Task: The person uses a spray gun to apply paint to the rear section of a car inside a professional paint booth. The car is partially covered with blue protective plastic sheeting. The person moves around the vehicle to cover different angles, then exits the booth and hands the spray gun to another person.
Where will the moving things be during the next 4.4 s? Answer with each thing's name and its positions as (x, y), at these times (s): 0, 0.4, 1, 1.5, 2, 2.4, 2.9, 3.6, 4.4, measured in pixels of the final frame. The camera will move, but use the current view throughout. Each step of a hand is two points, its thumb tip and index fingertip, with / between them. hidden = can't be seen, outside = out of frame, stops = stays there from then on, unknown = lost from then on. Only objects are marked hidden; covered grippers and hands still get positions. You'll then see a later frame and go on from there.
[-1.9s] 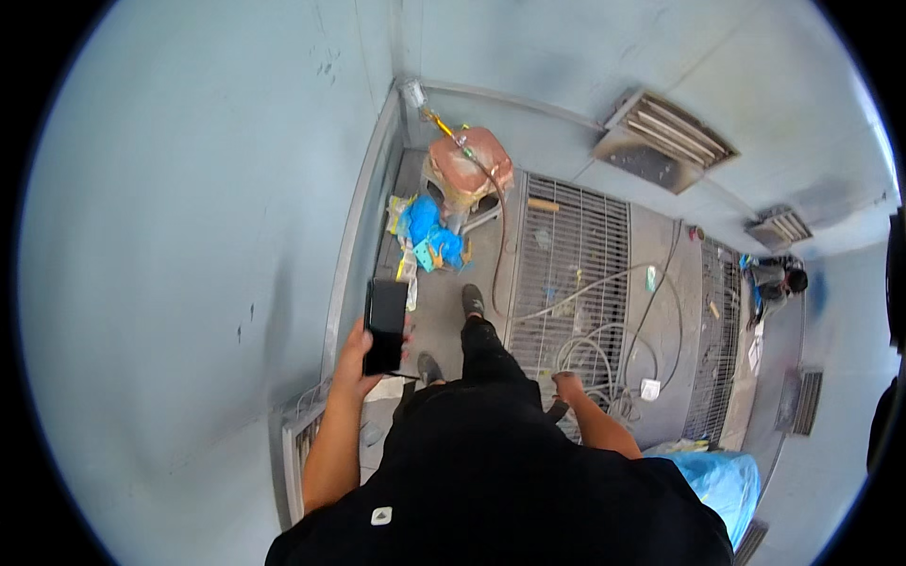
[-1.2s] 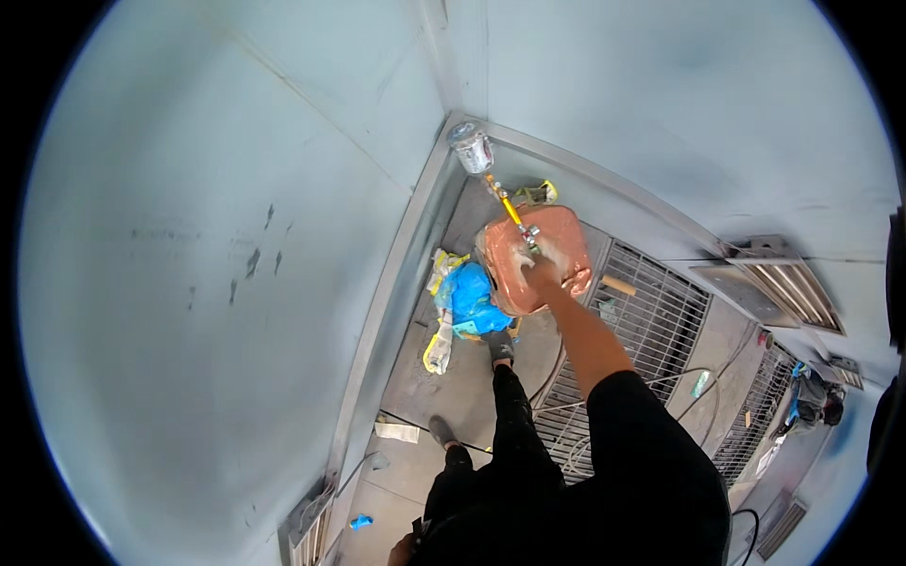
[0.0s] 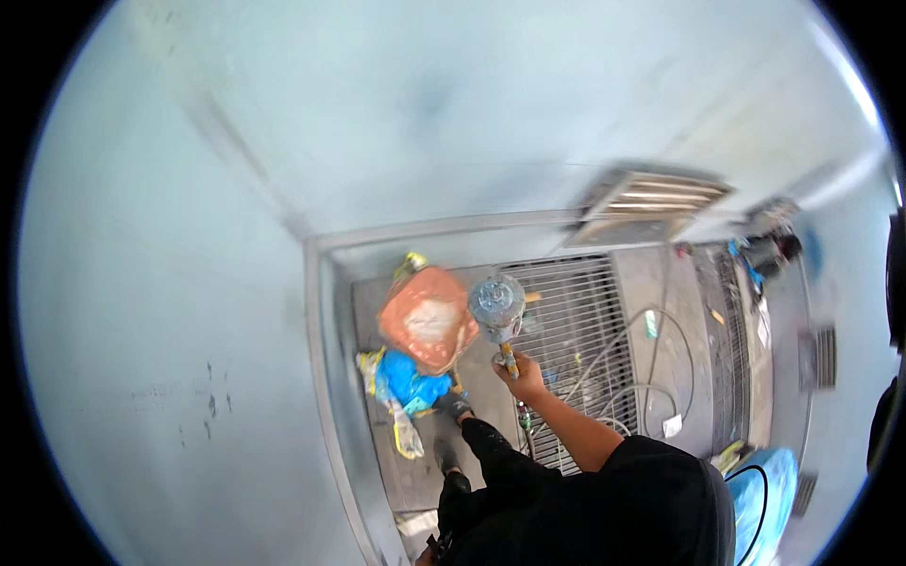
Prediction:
gold spray gun with paint cup: (503, 328) hidden hidden outside outside outside outside hidden hidden
long air hose: (529, 446) (545, 464) (567, 504) (575, 519) (569, 515) (560, 529) (550, 539) outside outside
left hand: (443, 520)/(435, 511) (430, 529)/(428, 515) (525, 503)/(526, 490) (534, 492)/(535, 481) (493, 488)/(493, 479) (495, 486)/(488, 481) (507, 495)/(504, 495) (514, 534)/(509, 526) outside
right hand: (496, 368)/(500, 362) (645, 446)/(648, 437) (687, 545)/(689, 541) outside outside outside outside unknown

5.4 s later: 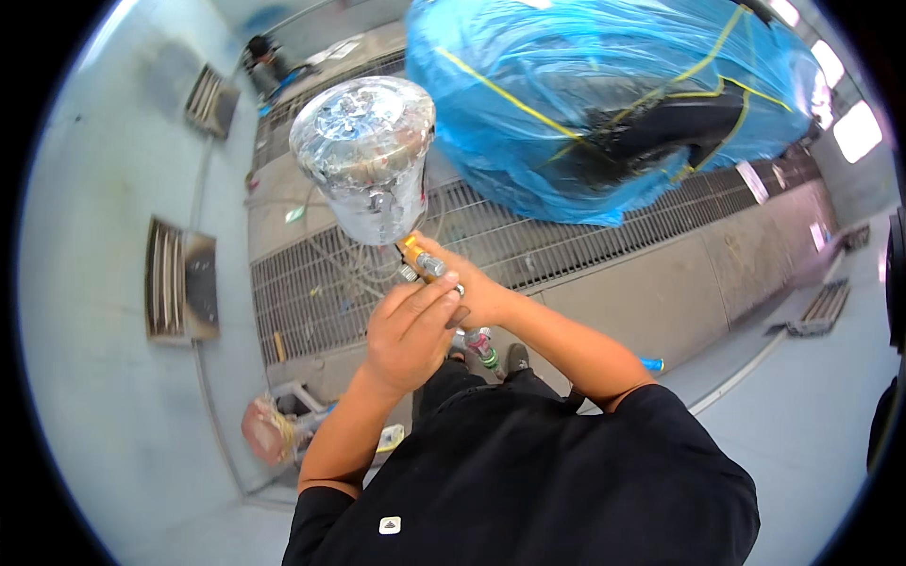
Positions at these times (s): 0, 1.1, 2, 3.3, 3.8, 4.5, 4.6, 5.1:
gold spray gun with paint cup: (394, 219) (343, 244) (312, 318) (339, 294) (342, 279) (348, 282) (345, 282) (342, 288)
long air hose: (498, 375) (468, 379) (420, 415) (353, 338) (355, 357) (358, 351) (355, 354) (350, 358)
left hand: (455, 316)/(451, 296) (413, 333)/(398, 308) (376, 367)/(365, 371) (398, 345)/(389, 348) (406, 326)/(395, 331) (404, 328)/(400, 327) (404, 329)/(400, 329) (400, 334)/(397, 332)
right hand: (423, 313)/(411, 233) (382, 319)/(365, 257) (354, 367)/(338, 311) (370, 296)/(375, 323) (379, 329)/(362, 306) (384, 327)/(359, 305) (378, 329)/(352, 304) (375, 332)/(349, 307)

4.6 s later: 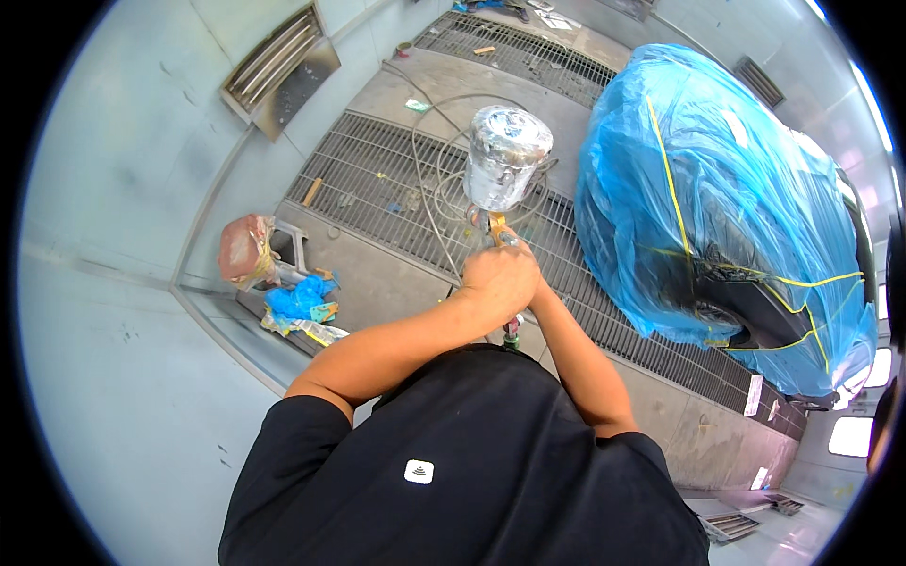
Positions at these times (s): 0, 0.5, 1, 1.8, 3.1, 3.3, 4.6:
gold spray gun with paint cup: (501, 198) (493, 200) (484, 204) (743, 381) (712, 375) (703, 378) (747, 376)
long air hose: (447, 258) (441, 257) (435, 244) (527, 345) (609, 375) (609, 375) (660, 407)
left hand: (516, 275)/(513, 272) (509, 276)/(507, 272) (506, 276)/(496, 268) (430, 317)/(424, 307) (488, 338)/(472, 327) (509, 352)/(494, 344) (567, 394)/(556, 387)
right hand: (487, 255)/(484, 218) (483, 256)/(481, 218) (475, 266)/(472, 230) (708, 367)/(717, 361) (690, 373)/(696, 368) (687, 374)/(694, 368) (729, 385)/(735, 374)

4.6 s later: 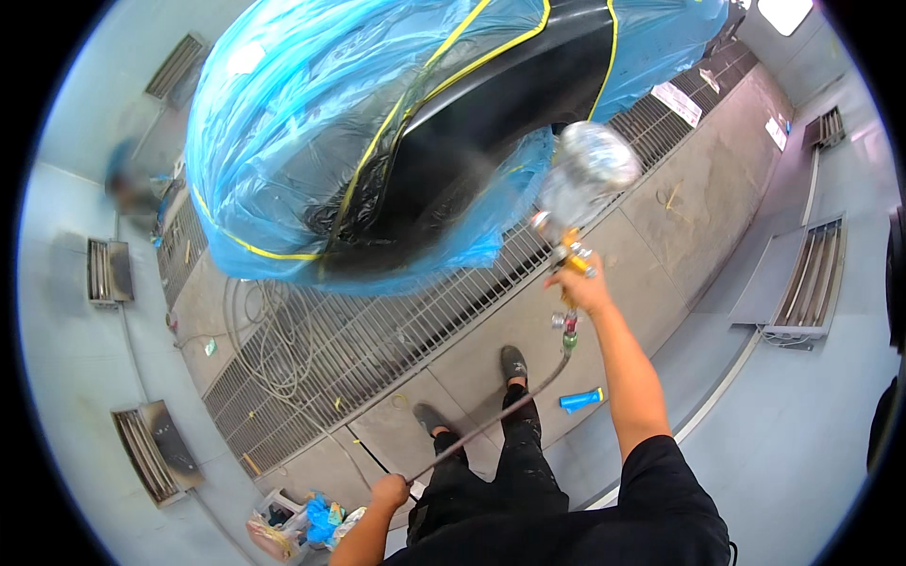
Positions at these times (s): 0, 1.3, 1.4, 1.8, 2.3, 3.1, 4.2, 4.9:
gold spray gun with paint cup: (575, 215) (504, 248) (501, 231) (588, 74) (486, 113) (465, 319) (523, 273) (504, 264)
long air hose: (493, 422) (492, 453) (497, 455) (480, 391) (515, 433) (490, 476) (476, 389) (464, 413)
left hand: (413, 485)/(402, 487) (411, 495)/(405, 497) (416, 495)/(411, 496) (413, 471)/(409, 473) (427, 480)/(423, 481) (406, 514)/(403, 515) (403, 470)/(392, 470) (381, 498)/(369, 504)
right hand: (559, 275)/(551, 244) (514, 313)/(496, 278) (516, 299)/(498, 270) (566, 152)/(568, 131) (515, 190)/(510, 171) (496, 367)/(476, 337) (512, 305)/(505, 288) (505, 301)/(495, 287)

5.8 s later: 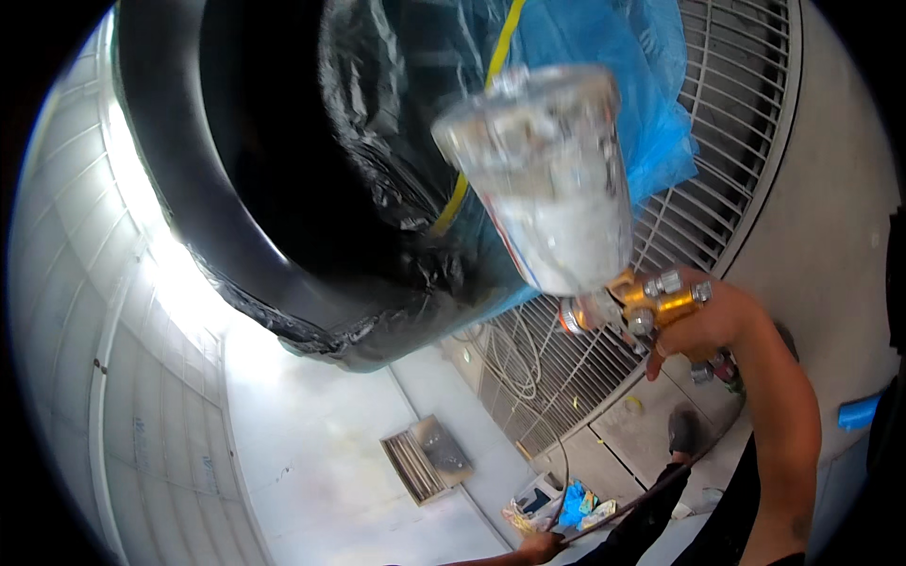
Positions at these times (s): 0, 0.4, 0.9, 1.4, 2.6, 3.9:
gold spray gun with paint cup: (587, 248) (680, 5) (529, 508) outside (279, 401) (290, 322)
long air hose: (658, 488) (612, 435) (574, 556) outside (368, 491) (310, 380)
left hand: (566, 548)/(558, 545) (568, 533)/(559, 535) (567, 553)/(565, 551) (558, 547)/(565, 544) (410, 505)/(410, 508) (314, 371)/(315, 364)
right hand: (656, 351)/(623, 318) (696, 179)/(645, 108) (577, 532)/(537, 472) outside/(384, 539) (306, 427)/(297, 412) (301, 334)/(300, 332)

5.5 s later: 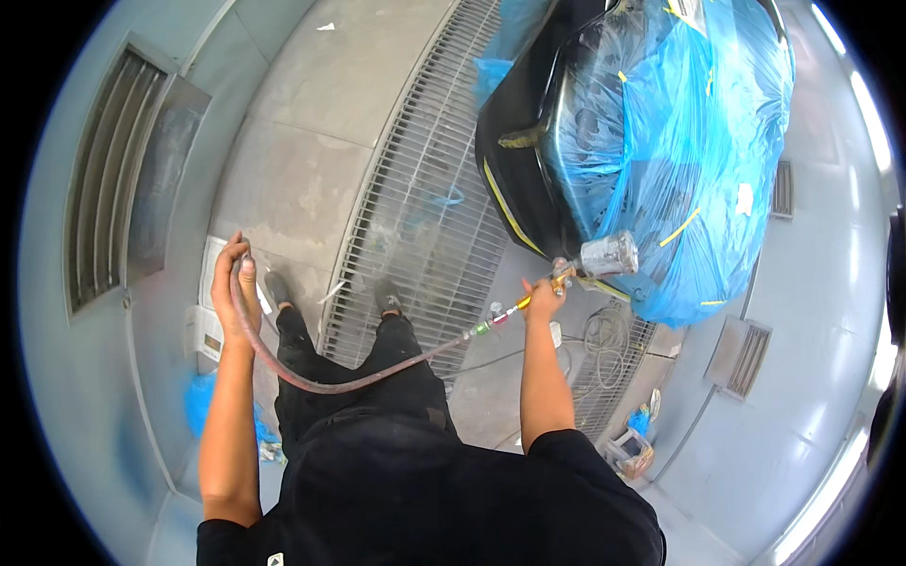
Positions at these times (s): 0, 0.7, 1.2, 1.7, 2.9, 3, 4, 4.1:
gold spray gun with paint cup: (580, 266) (543, 339) (516, 104) (533, 17) outside outside outside outside
long air hose: (333, 388) (200, 225) (215, 16) outside outside outside outside outside
left hand: (250, 258)/(245, 247) (199, 93)/(200, 99) outside outside outside outside outside outside
right hand: (539, 283)/(552, 274) (487, 311)/(516, 316) (439, 91)/(463, 89) (464, 0)/(486, 10) outside outside outside outside

